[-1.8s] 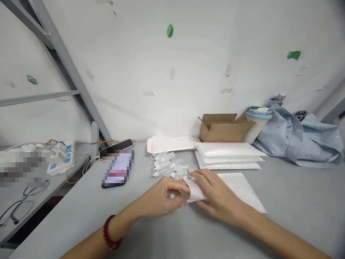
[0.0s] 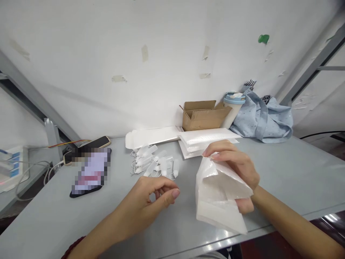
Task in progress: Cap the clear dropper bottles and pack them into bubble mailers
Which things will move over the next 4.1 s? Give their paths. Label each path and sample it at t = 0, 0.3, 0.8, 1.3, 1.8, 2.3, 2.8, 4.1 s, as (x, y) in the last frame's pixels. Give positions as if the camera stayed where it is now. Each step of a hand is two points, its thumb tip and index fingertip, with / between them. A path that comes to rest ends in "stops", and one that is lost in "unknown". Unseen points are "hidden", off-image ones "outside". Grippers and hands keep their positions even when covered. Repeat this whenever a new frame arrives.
white bubble mailer: (221, 191) (228, 192) (224, 192) (191, 181) (194, 182) (183, 189) (172, 178) (170, 158)
left hand: (178, 191)/(181, 199) (177, 189)/(179, 191) unknown
right hand: (234, 191)/(214, 162) (244, 193)/(230, 155) (242, 194)/(233, 154) (201, 192)/(205, 155) (189, 185)/(181, 148) (178, 193)/(173, 179) (177, 201)/(174, 191) (177, 192)/(170, 186)

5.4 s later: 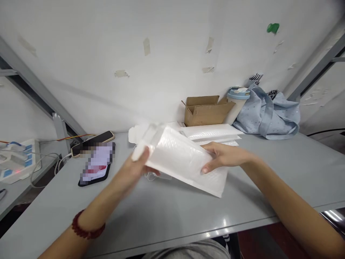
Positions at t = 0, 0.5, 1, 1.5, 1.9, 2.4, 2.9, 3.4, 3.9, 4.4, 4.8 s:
white bubble mailer: (183, 160) (184, 173) (211, 172) (237, 200) (238, 199) (246, 200) (251, 204) (243, 196) (232, 197) (188, 170) (191, 161)
clear dropper bottle: hidden hidden (177, 162) (177, 162) (177, 162) (177, 162) (177, 162) (179, 163) (182, 166) (171, 160) (163, 154)
left hand: (165, 160)/(173, 160) (169, 163)/(170, 172) (178, 202)/(178, 170) (186, 237)/(205, 221) (174, 182)/(181, 174) (168, 183)/(185, 176) (170, 183)/(186, 179) (171, 185)/(187, 179) (174, 184)/(188, 184) (170, 178)/(175, 177) (169, 172)/(168, 176)
right hand: (198, 172)/(188, 161) (187, 203)/(174, 151) (212, 184)/(193, 148) (246, 207)/(203, 170) (247, 205)/(203, 170) (252, 206)/(205, 170) (260, 212)/(204, 172) (252, 204)/(204, 168) (243, 203)/(200, 167) (199, 181)/(185, 154) (199, 173)/(189, 149)

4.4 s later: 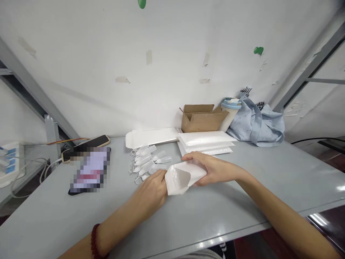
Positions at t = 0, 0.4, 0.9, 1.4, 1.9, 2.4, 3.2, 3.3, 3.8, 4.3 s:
white bubble mailer: (186, 176) (189, 167) (192, 163) (191, 176) (205, 181) (194, 179) (201, 185) (198, 188) (203, 193) (182, 208)
clear dropper bottle: (169, 165) (161, 160) (150, 152) hidden hidden hidden hidden hidden hidden hidden
left hand: (168, 184)/(172, 184) (166, 177)/(165, 182) (149, 152)/(149, 159) (174, 180)/(178, 186) (173, 194)/(178, 202) (173, 180)/(176, 166) (176, 198)/(179, 198) (174, 195)/(175, 197) (168, 171)/(164, 174) (166, 162)/(167, 153)
right hand: (197, 187)/(183, 160) (197, 179)/(186, 155) (198, 176)/(188, 152) (190, 192)/(177, 166) (185, 207)/(172, 190) (185, 194)/(175, 168) (181, 212)/(167, 186) (182, 227)/(168, 180) (188, 174)/(181, 174) (182, 178)/(173, 166)

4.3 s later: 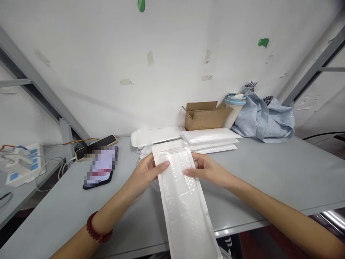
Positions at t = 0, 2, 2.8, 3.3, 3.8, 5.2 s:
white bubble mailer: (184, 201) (226, 171) (229, 162) stops
white bubble mailer: (157, 135) (157, 135) (157, 135) (161, 133) hidden (149, 122)
left hand: (168, 159)/(170, 150) (201, 162)/(194, 176) (166, 138)/(167, 140) (160, 141)/(159, 137) unknown
right hand: (184, 174)/(176, 163) outside (191, 203)/(201, 205) (192, 204)/(198, 207) (189, 198)/(193, 202) (186, 173)/(182, 174)

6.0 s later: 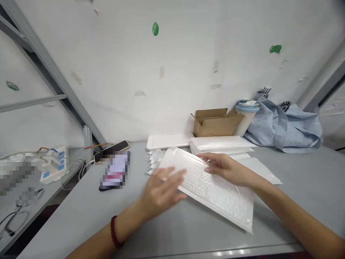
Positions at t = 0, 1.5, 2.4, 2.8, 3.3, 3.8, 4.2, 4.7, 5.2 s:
white bubble mailer: (208, 187) (214, 177) (221, 195) (220, 197) (223, 200) (228, 182) (225, 196) (224, 201) (222, 200)
clear dropper bottle: (164, 190) (164, 190) (163, 163) (172, 172) hidden hidden hidden hidden hidden
clear dropper bottle: hidden hidden hidden hidden hidden (175, 183) (161, 163) hidden hidden
left hand: (182, 194)/(186, 182) (171, 172)/(169, 186) (158, 161)/(151, 162) (169, 169)/(172, 177) (172, 177)/(182, 177) (172, 187)/(182, 186) (158, 167)/(148, 154) (176, 182)/(182, 180) (173, 174)/(178, 180)
right hand: (204, 169)/(192, 159) (200, 183)/(188, 172) (197, 189)/(188, 168) (197, 187)/(190, 168) (196, 191)/(186, 171) (203, 164)/(201, 150) (197, 181)/(190, 163) (196, 189)/(184, 172) (195, 185)/(185, 171)

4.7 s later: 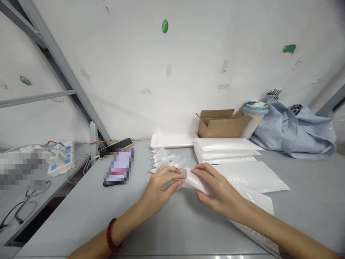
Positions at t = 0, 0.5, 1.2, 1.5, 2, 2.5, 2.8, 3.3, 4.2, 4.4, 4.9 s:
white bubble mailer: (231, 203) (229, 202) (231, 202) (230, 204) (230, 191) (227, 195) (224, 198) (225, 198) (217, 208) (210, 213) (204, 214)
clear dropper bottle: hidden hidden hidden hidden (175, 173) (171, 166) hidden hidden hidden hidden hidden
left hand: (180, 181)/(186, 179) (177, 173)/(181, 179) (185, 190)/(189, 182) (182, 186)/(189, 183) (166, 180)/(173, 176) (167, 166)/(163, 163) (174, 171)/(178, 173) (179, 177)/(185, 181) (184, 181)/(186, 187) (185, 180)/(187, 186) (184, 176)/(184, 167)
right hand: (200, 190)/(189, 172) (200, 186)/(190, 170) (200, 185)/(191, 170) (199, 188)/(190, 171) (204, 177)/(197, 161) (202, 182)/(193, 166) (200, 183)/(190, 168) (199, 185)/(190, 172) (198, 183)/(193, 162) (193, 186)/(190, 177) (194, 176)/(196, 175)

